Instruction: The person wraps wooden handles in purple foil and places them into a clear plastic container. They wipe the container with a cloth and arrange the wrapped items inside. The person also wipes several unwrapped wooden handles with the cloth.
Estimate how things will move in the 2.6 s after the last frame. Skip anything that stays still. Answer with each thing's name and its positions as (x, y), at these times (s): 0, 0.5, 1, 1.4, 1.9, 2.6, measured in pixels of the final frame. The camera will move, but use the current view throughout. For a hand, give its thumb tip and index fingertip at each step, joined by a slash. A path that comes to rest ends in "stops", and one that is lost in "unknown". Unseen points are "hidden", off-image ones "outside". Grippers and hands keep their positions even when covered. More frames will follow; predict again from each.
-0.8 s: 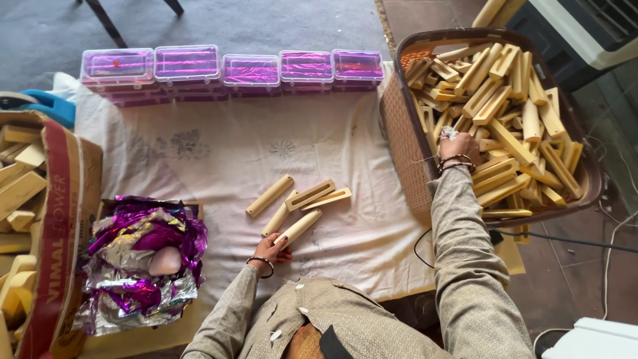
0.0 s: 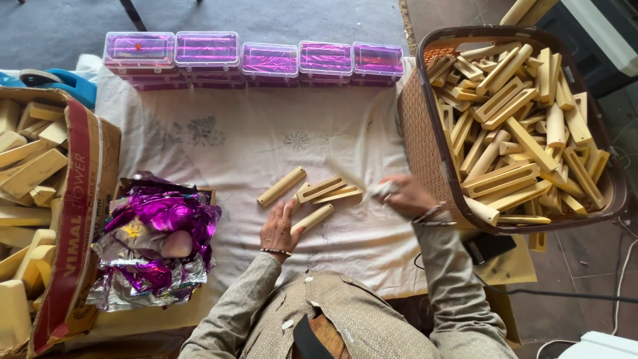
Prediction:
small white cloth: (383, 189) (381, 206) (363, 209) (358, 212) (354, 208) (351, 220)
slotted wooden handle: (346, 175) (298, 204) (310, 213) (327, 234) (322, 240) (322, 240)
left hand: (303, 228)/(291, 203) (302, 221)/(292, 218) (308, 226)/(303, 223) (340, 230)/(329, 186) (338, 212)/(340, 216) (311, 188)/(314, 192)
right hand: (379, 191)/(378, 193) (379, 207)/(382, 198) (360, 208)/(365, 196) (357, 207)/(352, 201) (349, 211)/(348, 204) (348, 225)/(345, 222)

